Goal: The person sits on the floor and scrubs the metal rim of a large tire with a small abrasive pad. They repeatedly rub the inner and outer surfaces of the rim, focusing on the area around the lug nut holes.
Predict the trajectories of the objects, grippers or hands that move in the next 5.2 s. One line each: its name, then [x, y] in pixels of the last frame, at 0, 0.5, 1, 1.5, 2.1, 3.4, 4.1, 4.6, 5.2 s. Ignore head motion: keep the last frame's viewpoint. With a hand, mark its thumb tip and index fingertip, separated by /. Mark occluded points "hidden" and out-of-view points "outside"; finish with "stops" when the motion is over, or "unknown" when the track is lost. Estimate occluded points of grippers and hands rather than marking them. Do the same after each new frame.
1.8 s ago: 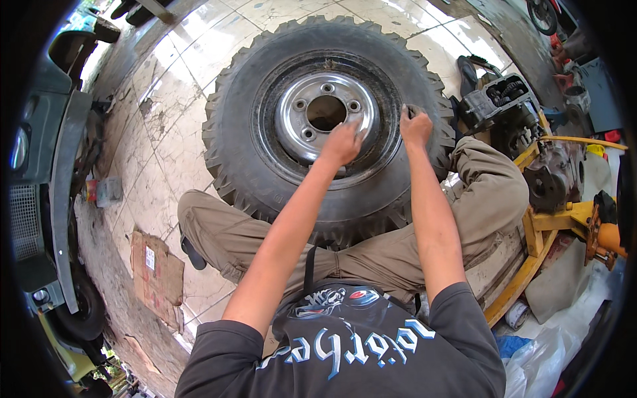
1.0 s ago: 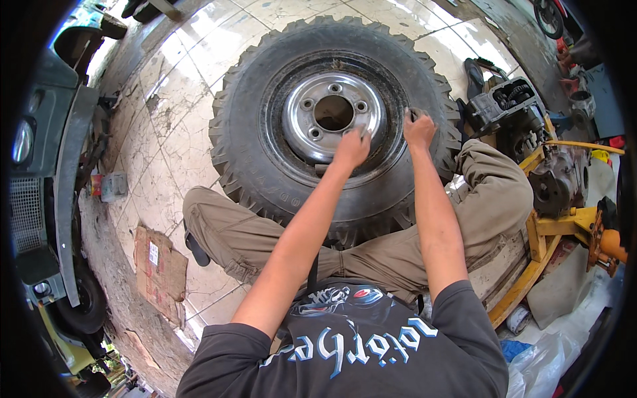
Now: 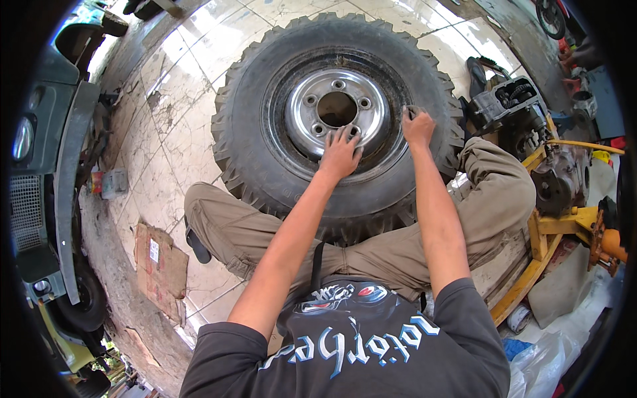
brown folded sandpaper piece: [410, 112] [321, 137] [322, 141] [328, 111] [326, 128] [327, 129] [327, 125] [327, 127] [324, 132]
left hand: [360, 147]/[354, 138] [308, 131]/[310, 126] [315, 128]/[317, 131] [252, 111]/[235, 104] [251, 115]/[232, 110] stops
right hand: [406, 107]/[409, 107] [317, 128]/[318, 132] [320, 132]/[321, 130] [321, 123]/[321, 114] [325, 135]/[321, 115] [330, 136]/[319, 116] [332, 136]/[322, 116] [326, 135]/[323, 116] [323, 139]/[319, 121]

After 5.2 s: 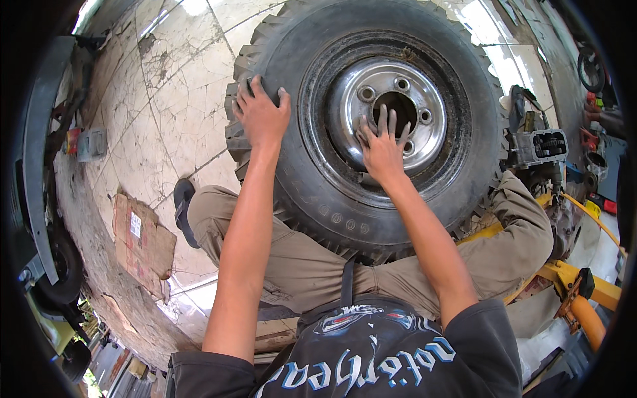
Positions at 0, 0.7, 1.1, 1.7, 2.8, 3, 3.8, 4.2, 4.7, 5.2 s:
brown folded sandpaper piece: [366, 130] [363, 130] [367, 111] [369, 130] [369, 125] [368, 126] [370, 130] [372, 127] [370, 118] [371, 126]
right hand: [363, 138]/[363, 115] [359, 137]/[357, 117] [362, 122]/[362, 105] [367, 135]/[365, 113] [365, 131]/[365, 107] [366, 139]/[367, 115] stops

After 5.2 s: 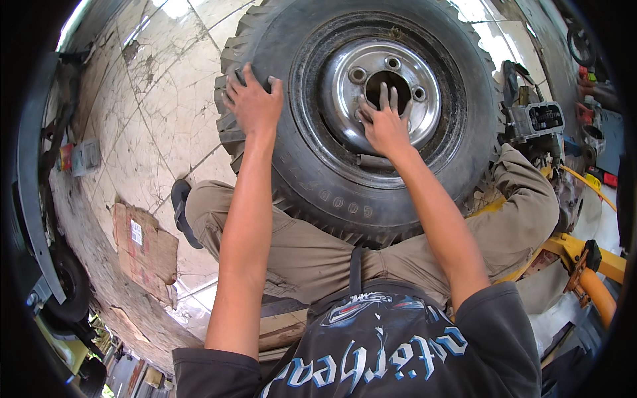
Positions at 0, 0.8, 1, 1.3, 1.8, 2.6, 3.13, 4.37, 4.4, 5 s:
brown folded sandpaper piece: [364, 108] [356, 86] [365, 99] [365, 100] [353, 85] [355, 97] [353, 86] [503, 108] [502, 109] [493, 107]
left hand: [272, 79]/[244, 64] [272, 78]/[245, 63] [273, 81]/[244, 66] [272, 81]/[244, 66] [273, 80]/[244, 66] [271, 81]/[243, 66] [274, 78]/[243, 64] [349, 96]/[335, 80] [349, 93]/[332, 75] [359, 112]/[344, 87]
right hand: [363, 118]/[361, 94] [361, 107]/[351, 82] [368, 113]/[355, 88] [371, 112]/[355, 89] [358, 107]/[351, 80] [361, 111]/[351, 87] [363, 106]/[349, 81] [500, 111]/[489, 100] [500, 112]/[490, 101] [490, 108]/[482, 98]

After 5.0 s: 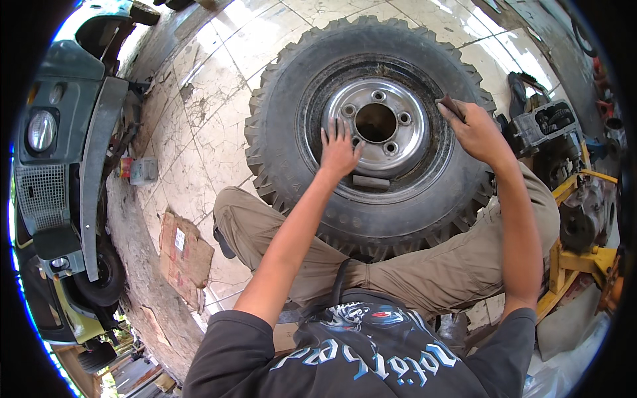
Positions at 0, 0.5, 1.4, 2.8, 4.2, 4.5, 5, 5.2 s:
brown folded sandpaper piece: [451, 106] [460, 107] [451, 118] [367, 123] [381, 134] [371, 136] stops
left hand: [359, 142]/[345, 123] [380, 150]/[371, 144] [374, 145]/[362, 142] [321, 121]/[325, 122] [327, 116]/[325, 113] [298, 125]/[285, 120] stops
right hand: [442, 107]/[441, 103] [451, 107]/[452, 107] [443, 119]/[444, 116] [373, 130]/[371, 120] [382, 135]/[383, 130] [370, 139]/[371, 133] [372, 138]/[371, 130] [376, 141]/[374, 132]

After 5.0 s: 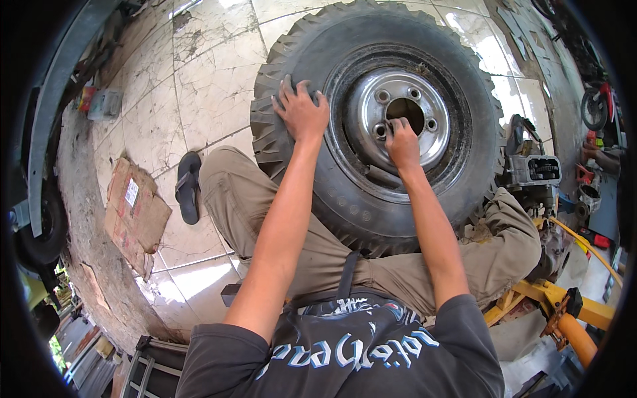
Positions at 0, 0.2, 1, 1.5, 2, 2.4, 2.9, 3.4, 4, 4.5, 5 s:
brown folded sandpaper piece: [389, 127] [391, 130] [387, 122] [389, 132] [389, 130] [388, 125] [433, 136] [432, 137] [366, 146] [370, 140] [382, 142]
left hand: [317, 94]/[304, 83] [318, 96]/[305, 84] [321, 95]/[307, 83] [318, 97]/[305, 85] [317, 95]/[304, 83] [317, 97]/[307, 84] [359, 113]/[354, 91] [390, 138]/[383, 127] [369, 135]/[366, 129] [365, 129]/[363, 124] [373, 128]/[373, 127]
right hand: [389, 131]/[390, 123] [392, 135]/[393, 126] [388, 130]/[388, 117] [391, 138]/[389, 127] [390, 136]/[389, 124] [388, 132]/[388, 122] [428, 135]/[429, 129] [427, 138]/[429, 133] [377, 135]/[370, 133] [385, 136]/[380, 133] [399, 138]/[393, 133]

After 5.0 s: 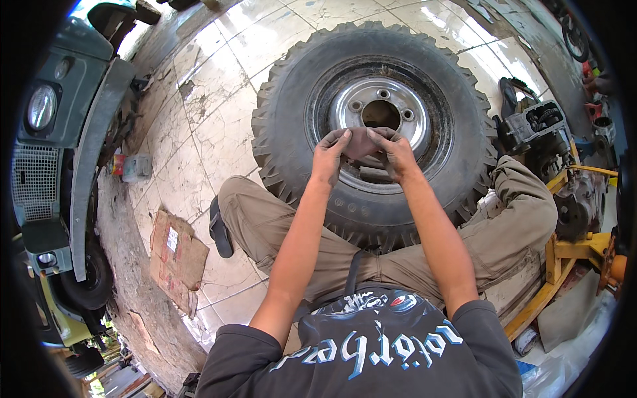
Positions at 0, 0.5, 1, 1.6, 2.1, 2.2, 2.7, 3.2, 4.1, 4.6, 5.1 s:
brown folded sandpaper piece: [359, 142] [353, 137] [341, 128] [344, 126] [342, 125] [347, 133] [345, 127] [345, 119] [335, 118] [339, 130] [335, 120]
left hand: [347, 133]/[350, 133] [359, 139]/[361, 136] [359, 143]/[352, 127] [370, 149]/[354, 124] [370, 145]/[353, 121] [373, 153]/[355, 127] [373, 152]/[355, 124] [377, 139]/[353, 114] [366, 131]/[343, 112] [367, 146]/[347, 125] [362, 133]/[343, 113]
right hand: [371, 133]/[367, 132] [366, 141]/[362, 139] [404, 140]/[406, 141] [390, 143]/[396, 142] [390, 142]/[397, 141] [390, 145]/[396, 142] [389, 144]/[396, 140] [401, 155]/[415, 144] [398, 137]/[420, 123] [402, 134]/[421, 118] [404, 133]/[420, 116]

